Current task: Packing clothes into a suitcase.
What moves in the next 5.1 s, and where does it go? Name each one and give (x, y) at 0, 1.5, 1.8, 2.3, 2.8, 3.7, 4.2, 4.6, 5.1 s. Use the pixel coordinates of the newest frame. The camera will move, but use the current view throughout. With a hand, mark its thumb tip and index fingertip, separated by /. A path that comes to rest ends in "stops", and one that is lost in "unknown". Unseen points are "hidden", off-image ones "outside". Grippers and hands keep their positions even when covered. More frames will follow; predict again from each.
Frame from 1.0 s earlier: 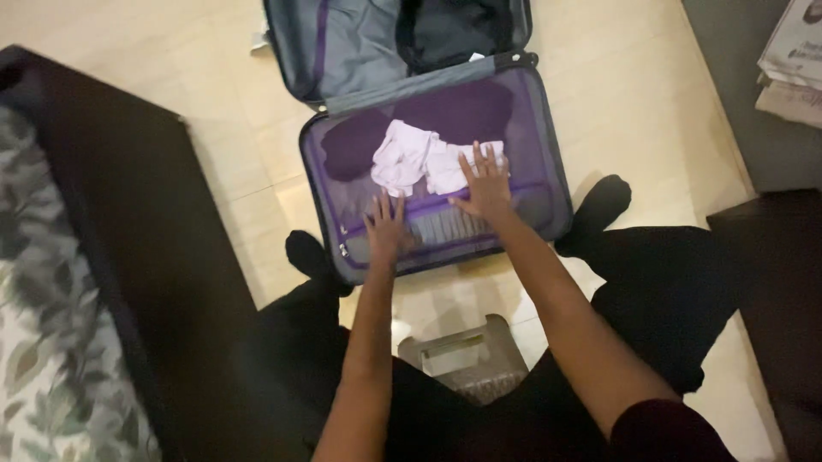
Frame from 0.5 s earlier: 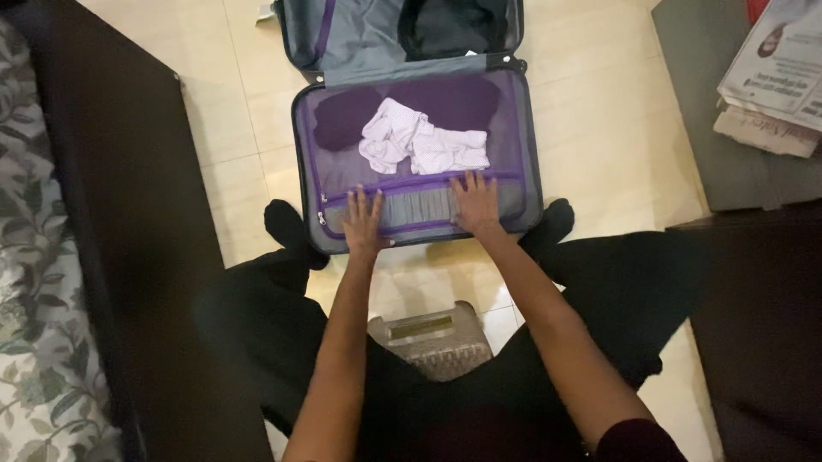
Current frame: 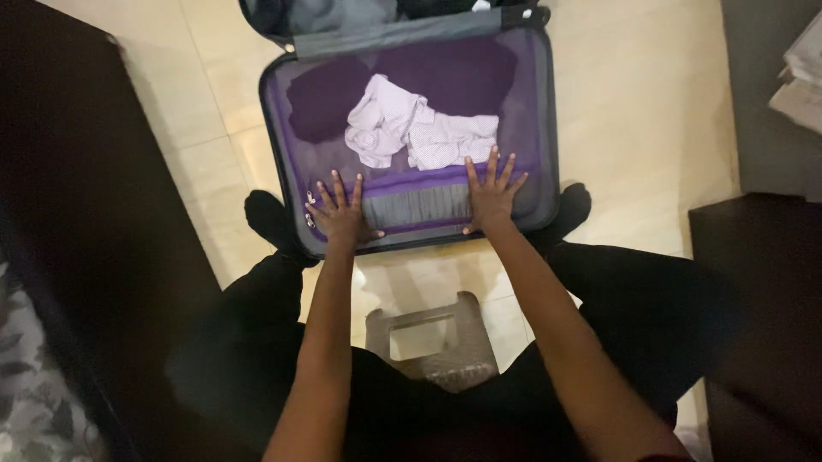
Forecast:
open suitcase with purple lining: (401, 54) (401, 54) (401, 54) (401, 54) (401, 54) (403, 26) (398, 60) (376, 76) (374, 78)
left hand: (384, 238)/(357, 173) (423, 152)/(396, 118) (407, 185)/(399, 144) (397, 228)/(379, 208) (320, 256)/(310, 229) (333, 252)/(324, 224) (318, 226)/(285, 196) (310, 233)/(279, 218) (302, 257)/(275, 227)
right hand: (462, 234)/(469, 156) (383, 178)/(385, 112) (362, 210)/(349, 157) (410, 221)/(406, 202) (541, 163)/(560, 162) (522, 182)/(539, 187) (377, 287)/(382, 283) (399, 204)/(392, 196) (466, 179)/(473, 141)

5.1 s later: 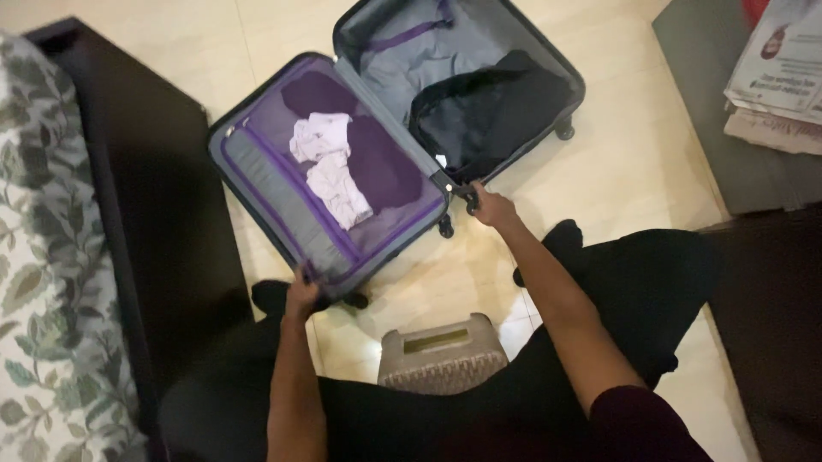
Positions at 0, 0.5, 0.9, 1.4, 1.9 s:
open suitcase with purple lining: (389, 131) (400, 145) (398, 148) (393, 148) (398, 137)
left hand: (330, 283)/(309, 261) (299, 280)/(309, 278) (281, 269)/(268, 277) (289, 267)/(286, 273) (294, 270)/(266, 282)
right hand: (470, 210)/(473, 179) (455, 266)/(466, 223) (450, 253)/(456, 229) (559, 183)/(591, 187) (557, 187)/(567, 191)

